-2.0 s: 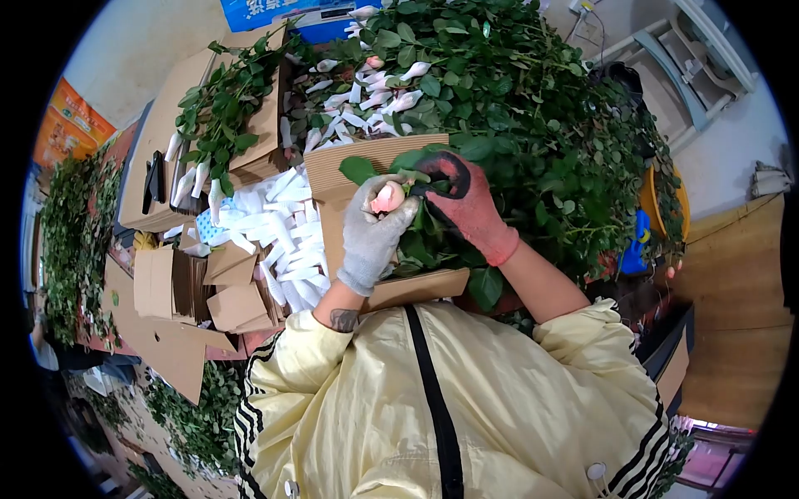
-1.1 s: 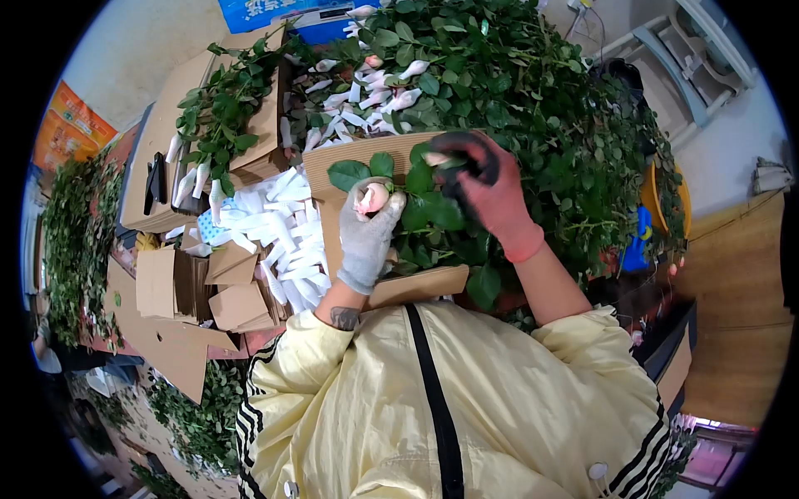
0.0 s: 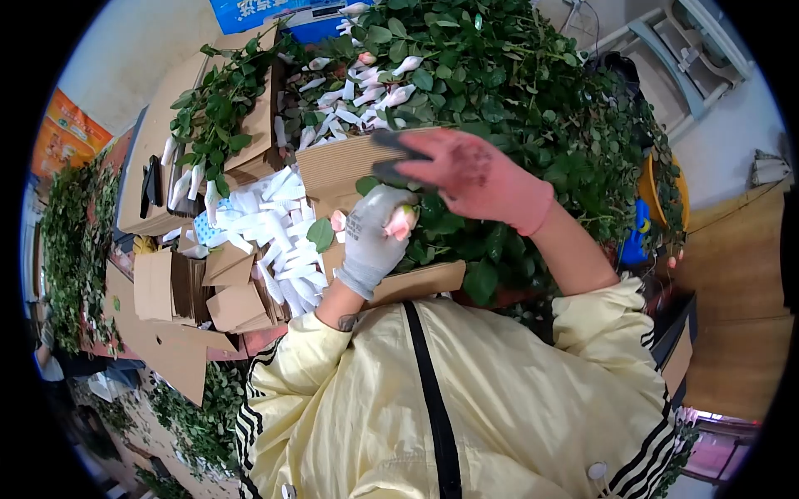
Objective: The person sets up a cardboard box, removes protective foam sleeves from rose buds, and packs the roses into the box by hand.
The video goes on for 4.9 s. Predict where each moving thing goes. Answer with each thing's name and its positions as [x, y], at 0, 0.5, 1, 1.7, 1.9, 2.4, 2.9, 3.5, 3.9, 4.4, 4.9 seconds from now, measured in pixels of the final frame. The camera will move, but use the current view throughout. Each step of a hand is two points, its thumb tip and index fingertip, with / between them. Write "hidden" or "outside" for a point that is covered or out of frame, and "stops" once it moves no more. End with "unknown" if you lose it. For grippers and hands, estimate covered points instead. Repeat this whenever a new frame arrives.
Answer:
pink rose with leafy stem: [401, 222] [407, 221] [385, 205] [381, 191] [421, 198] [431, 192] [370, 164] [486, 69] [600, 38] hidden hidden
left hand: [406, 214]/[407, 197] [415, 224]/[417, 204] [406, 204]/[394, 185] [407, 205]/[386, 161] [432, 226]/[414, 163] [439, 215]/[424, 164] [378, 177]/[372, 150] [364, 248]/[367, 212] [358, 254]/[360, 221] [338, 256]/[338, 243] [338, 257]/[338, 242]
right hand: [437, 181]/[398, 163] [421, 186]/[401, 175] [409, 166]/[400, 147] [427, 206]/[415, 164] [442, 203]/[433, 163] [449, 207]/[437, 165] [497, 133]/[523, 84] [510, 54]/[507, 21] outside [393, 226]/[377, 221] [392, 228]/[380, 222]

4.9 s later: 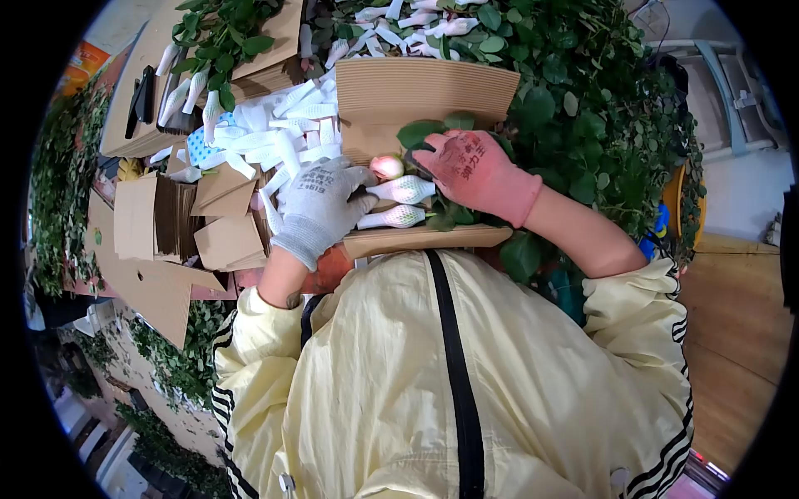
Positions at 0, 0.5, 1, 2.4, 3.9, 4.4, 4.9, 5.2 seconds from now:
pink rose with leafy stem: [408, 190] [397, 188] [394, 187] [397, 189] [390, 194] stops
white foam net sleeve: [402, 190] [388, 188] [381, 185] hidden hidden hidden hidden hidden
left hand: [367, 198]/[368, 180] [360, 193]/[357, 181] [345, 186]/[343, 180] [337, 216]/[340, 213] [392, 249]/[390, 218] [375, 212]/[372, 179] [281, 154]/[284, 136] [365, 200]/[362, 179]
right hand: [439, 175]/[425, 164] [436, 198]/[425, 175] [439, 199]/[433, 182] [442, 222]/[437, 201] [429, 200]/[421, 174] stops

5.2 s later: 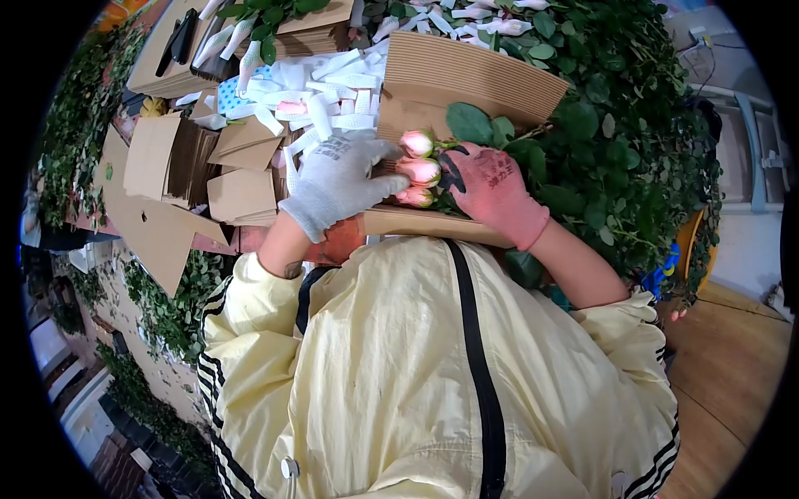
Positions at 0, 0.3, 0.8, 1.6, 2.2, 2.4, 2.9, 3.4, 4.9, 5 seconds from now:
left hand: [395, 175]/[395, 154] [399, 168]/[390, 160] [380, 182]/[376, 168] [427, 234]/[437, 196] [430, 233]/[435, 197] [432, 234]/[436, 200] [463, 225]/[452, 149] [465, 226]/[446, 157] stops
right hand: [454, 184]/[451, 159] [453, 183]/[452, 161] [454, 190]/[451, 155] [460, 167]/[453, 149] [451, 166]/[451, 148] [451, 173]/[448, 153] [458, 169]/[456, 148] [485, 171]/[476, 152] outside outside

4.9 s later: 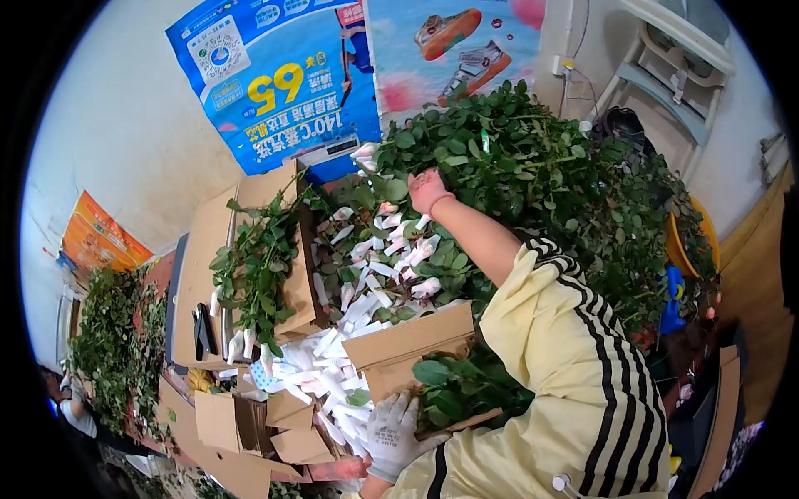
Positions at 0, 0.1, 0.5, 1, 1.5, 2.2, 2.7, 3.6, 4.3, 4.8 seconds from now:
rose with white sleeved bud: [366, 155] [366, 155] [381, 145] [410, 129] [446, 160] stops
rose with white sleeved bud: hidden hidden hidden hidden [431, 281] [463, 249] [479, 266] [508, 237] [745, 129] [503, 390]
left hand: [446, 435]/[413, 401] [446, 435]/[413, 401] [445, 434]/[413, 399] [446, 435]/[414, 397] [446, 435]/[414, 399] [446, 434]/[414, 399] [445, 435]/[414, 399] [443, 434]/[415, 399] [438, 440]/[417, 404] [509, 433]/[511, 403]
right hand: [414, 192]/[412, 182] [417, 195]/[416, 187] [501, 107]/[488, 95] [533, 84]/[518, 67] [546, 199]/[560, 196] [523, 195]/[521, 192] [541, 234]/[545, 206] [536, 244]/[532, 226] [716, 176]/[721, 151] [523, 366]/[519, 342]

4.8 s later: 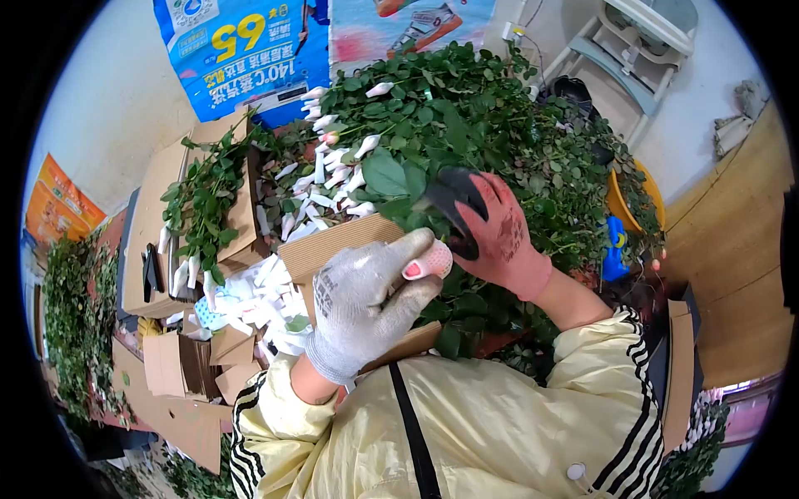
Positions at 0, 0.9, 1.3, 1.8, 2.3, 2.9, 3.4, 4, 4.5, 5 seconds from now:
rose with white sleeved bud: [429, 259] [682, 114] [448, 34] hidden hidden hidden hidden hidden hidden hidden
rose with white sleeved bud: [423, 211] [423, 211] [423, 211] [423, 211] [600, 29] [436, 115] [444, 25] hidden hidden hidden
rose with white sleeved bud: hidden hidden hidden hidden hidden hidden [366, 142] [366, 142] [366, 142] [347, 81]
left hand: [435, 283]/[430, 236] [367, 335]/[368, 313] [364, 328]/[365, 308] [362, 323]/[364, 303] [366, 324]/[367, 307] [369, 308]/[366, 275] [340, 299]/[337, 279] [365, 305]/[366, 282] [355, 306]/[354, 286] [329, 294]/[331, 274]
right hand: [451, 248]/[441, 212] [640, 102]/[653, 91] [477, 52]/[477, 40] [468, 165]/[455, 165] [604, 44]/[606, 39] [489, 93]/[488, 78] [468, 37]/[470, 25] [399, 160]/[387, 139] [397, 138]/[383, 124] [396, 82]/[396, 74]

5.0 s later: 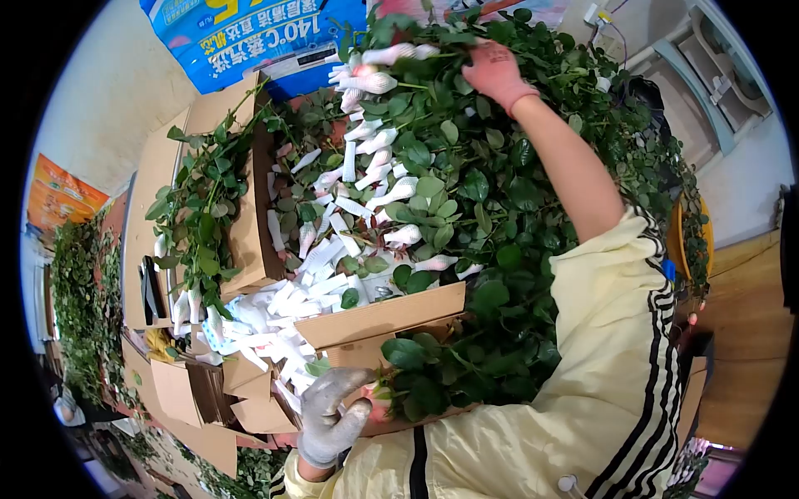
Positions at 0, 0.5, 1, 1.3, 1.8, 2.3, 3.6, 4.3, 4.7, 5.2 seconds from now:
rose with white sleeved bud: [393, 54] [395, 84] [394, 79] [383, 45] [368, 48] [367, 104] hidden hidden hidden hidden
bunch of pink roses, some sleeved: hidden [396, 107] [396, 107] [396, 107] [403, 103] [495, 177] [467, 154] [571, 117] [738, 117] hidden
left hand: [366, 405]/[368, 379] [369, 401]/[367, 375] [375, 70]/[405, 83] [367, 30]/[386, 36] [352, 37]/[371, 40] [375, 96]/[383, 99] [456, 131]/[460, 134] [423, 131]/[423, 107] [385, 119]/[385, 108] [397, 132]/[396, 107]
right hand: [465, 63]/[465, 51] [465, 81]/[466, 49] [459, 84]/[465, 64] [441, 135]/[430, 109] [448, 117]/[435, 106] [531, 141]/[525, 121] [505, 144]/[497, 115] [557, 109]/[556, 91] [707, 114]/[710, 104] unknown

